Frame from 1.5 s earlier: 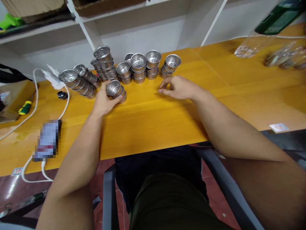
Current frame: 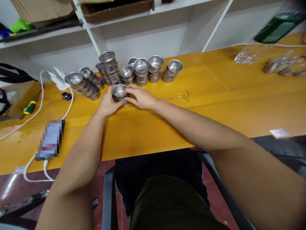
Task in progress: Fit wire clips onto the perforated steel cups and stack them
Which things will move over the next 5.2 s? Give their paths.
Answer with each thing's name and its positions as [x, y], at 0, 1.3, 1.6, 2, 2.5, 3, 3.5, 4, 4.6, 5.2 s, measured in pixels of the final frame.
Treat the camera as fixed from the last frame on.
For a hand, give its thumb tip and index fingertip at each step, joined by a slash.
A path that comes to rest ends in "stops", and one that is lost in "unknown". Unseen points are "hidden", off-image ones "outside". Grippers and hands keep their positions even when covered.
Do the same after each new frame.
perforated steel cup: [175, 66] [161, 59] [133, 97] [136, 101] [138, 100] [110, 83] [117, 87] stops
left hand: [128, 102]/[118, 87] [143, 102]/[129, 78] [145, 108]/[135, 83] [140, 113]/[140, 93] [143, 112]/[140, 90] [120, 90]/[103, 73] [124, 95]/[112, 78] [120, 90]/[114, 79] [117, 91]/[111, 77] [122, 92]/[110, 74]
right hand: [123, 99]/[122, 97] [161, 72]/[162, 71] [136, 106]/[138, 105] [141, 108]/[141, 110] [141, 104]/[142, 105] [160, 96]/[161, 97] [152, 98]/[151, 97] [148, 98]/[147, 98] [162, 80]/[163, 76] [158, 75]/[160, 75]

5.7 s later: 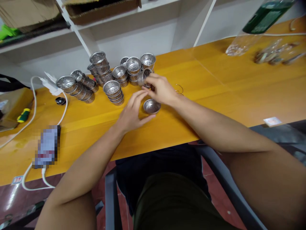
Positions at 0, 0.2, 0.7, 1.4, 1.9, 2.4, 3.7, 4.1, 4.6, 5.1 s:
perforated steel cup: [145, 78] [140, 83] [134, 98] [138, 100] [137, 97] [136, 95] [149, 93] stops
perforated steel cup: [152, 107] [152, 107] [152, 107] [152, 107] [152, 107] [152, 107] [149, 108] [146, 101] [141, 103] [138, 103]
left hand: [154, 118]/[148, 92] [150, 111]/[133, 83] [142, 108]/[133, 88] [143, 106]/[136, 94] [140, 104]/[133, 92] [141, 108]/[131, 91] [151, 121]/[147, 106] [144, 114]/[142, 97] [148, 116]/[142, 96] [145, 113]/[139, 97]
right hand: [139, 87]/[139, 87] [137, 94]/[139, 95] [136, 103]/[138, 104] [159, 94]/[163, 93] [140, 104]/[137, 92] [137, 95]/[139, 90] [153, 117]/[154, 116] [150, 115]/[146, 111] [144, 113]/[148, 112] [144, 92]/[153, 95]

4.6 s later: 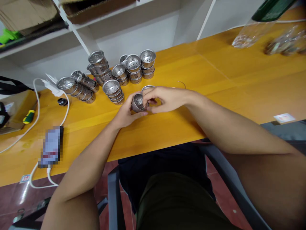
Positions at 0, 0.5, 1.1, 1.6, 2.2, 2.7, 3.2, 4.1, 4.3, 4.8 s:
perforated steel cup: [139, 102] [138, 103] [136, 94] [148, 88] [146, 90] stops
perforated steel cup: [148, 57] [148, 57] [148, 57] [148, 57] [148, 57] [148, 57] [149, 58] [129, 95] [131, 95] [133, 94]
left hand: [148, 115]/[142, 95] [145, 112]/[139, 96] [140, 103]/[132, 90] [142, 106]/[136, 89] [146, 111]/[144, 95] [145, 110]/[142, 94] [145, 109]/[142, 93] [139, 104]/[128, 85] [139, 103]/[130, 86] [142, 102]/[132, 86]
right hand: [144, 113]/[148, 111] [142, 91]/[153, 94] [152, 97]/[147, 82] [144, 96]/[143, 84] [143, 97]/[141, 88] [145, 71]/[148, 57] [146, 69]/[147, 65] [134, 107]/[129, 105] [132, 104]/[136, 103] [126, 96]/[142, 94]

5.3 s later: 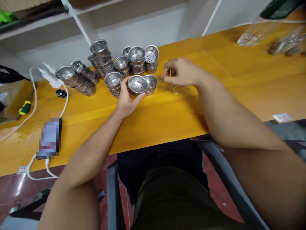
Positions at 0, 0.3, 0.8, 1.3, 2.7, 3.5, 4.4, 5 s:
perforated steel cup: [137, 84] [137, 82] [150, 72] [148, 78] [146, 76] stops
perforated steel cup: [151, 55] [151, 55] [151, 55] [151, 55] [156, 57] [132, 86] [135, 87] [138, 89]
left hand: [144, 96]/[132, 76] [141, 96]/[130, 75] [145, 98]/[136, 73] [146, 101]/[141, 83] [145, 101]/[138, 80] [141, 101]/[125, 71] [145, 107]/[137, 79] [147, 106]/[139, 79]
right hand: [157, 83]/[166, 80] [164, 80]/[162, 77] [141, 88]/[144, 67] [141, 91]/[144, 75] [150, 68]/[160, 66] [139, 95]/[139, 92] [144, 99]/[139, 100] [138, 97]/[147, 90]

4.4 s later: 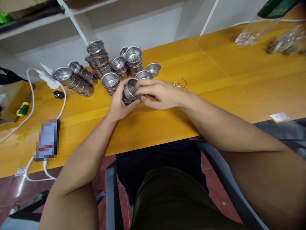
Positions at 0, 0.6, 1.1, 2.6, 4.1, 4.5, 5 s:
perforated steel cup: [132, 89] [134, 90] [134, 90] [149, 70] [144, 74] [139, 74] [130, 74]
perforated steel cup: [127, 98] [129, 99] [127, 99] [132, 97] [137, 101] [137, 100] [138, 98]
left hand: [143, 108]/[134, 80] [144, 107]/[137, 80] [142, 108]/[135, 79] [144, 108]/[128, 79] [147, 110]/[141, 85] [148, 111]/[137, 88] [145, 108]/[137, 88]
right hand: [141, 100]/[136, 101] [135, 99]/[145, 91] [133, 98]/[144, 91] [140, 83]/[140, 60] [139, 82]/[137, 68] [136, 92]/[138, 71] [143, 85]/[143, 83]

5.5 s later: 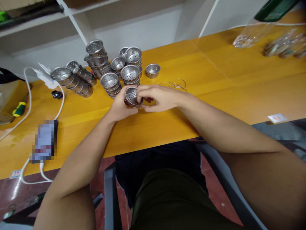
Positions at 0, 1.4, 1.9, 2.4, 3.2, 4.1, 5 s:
perforated steel cup: [132, 96] [131, 102] [99, 99] stops
perforated steel cup: [153, 71] [153, 71] [153, 71] [153, 72] [132, 93] [100, 79] [96, 94]
left hand: [142, 110]/[136, 89] [136, 115]/[129, 93] [109, 105]/[100, 96] unknown
right hand: [144, 107]/[142, 105] [152, 84]/[156, 84] [160, 86]/[162, 84] [152, 76]/[153, 75] [131, 106]/[134, 105] [147, 64]/[155, 77] [162, 84]/[161, 87]

